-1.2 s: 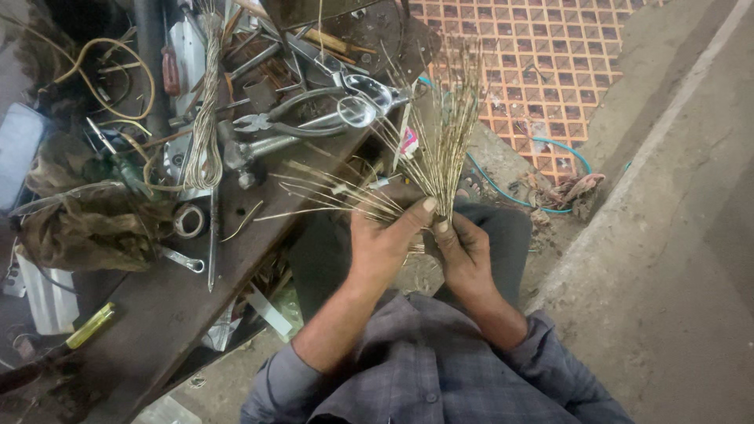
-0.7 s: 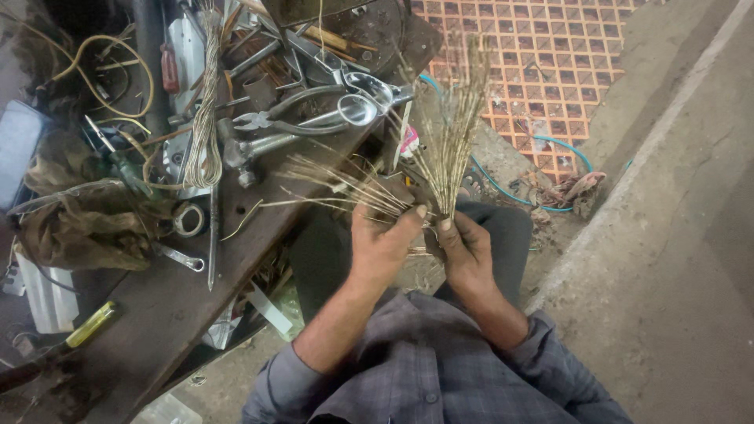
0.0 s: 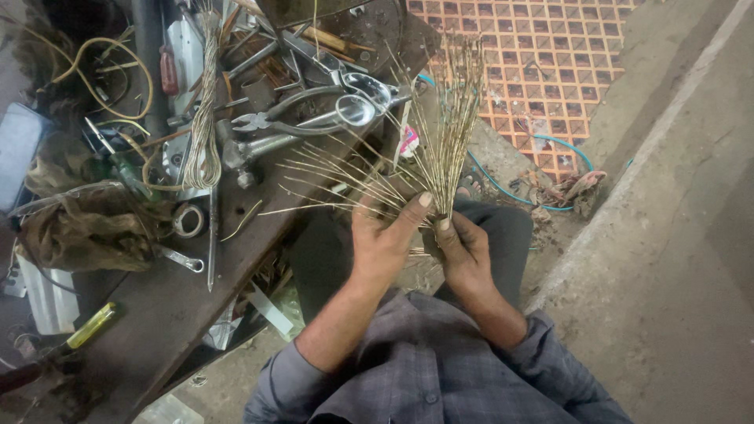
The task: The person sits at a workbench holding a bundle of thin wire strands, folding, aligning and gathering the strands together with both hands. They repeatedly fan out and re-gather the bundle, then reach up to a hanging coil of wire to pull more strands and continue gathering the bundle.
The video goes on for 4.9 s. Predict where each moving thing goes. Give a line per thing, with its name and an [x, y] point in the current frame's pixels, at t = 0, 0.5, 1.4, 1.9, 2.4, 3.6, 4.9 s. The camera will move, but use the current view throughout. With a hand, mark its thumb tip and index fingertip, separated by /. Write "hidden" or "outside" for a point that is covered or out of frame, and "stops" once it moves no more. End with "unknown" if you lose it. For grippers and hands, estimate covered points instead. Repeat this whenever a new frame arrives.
left hand: [425, 200]/[421, 182] [421, 200]/[413, 190] [421, 199]/[415, 185] [421, 200]/[407, 197] [414, 198]/[407, 193] [394, 196]/[389, 182] [408, 194]/[406, 190]

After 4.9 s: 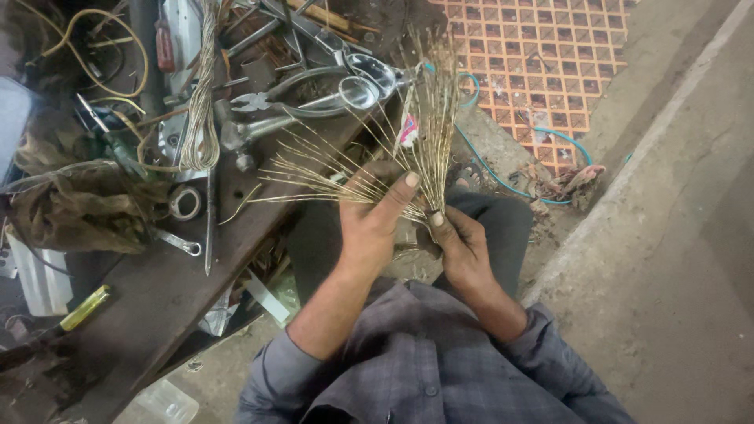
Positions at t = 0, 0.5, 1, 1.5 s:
left hand: [412, 179]/[409, 176] [395, 175]/[396, 172] [416, 190]/[404, 170] [421, 187]/[414, 172]

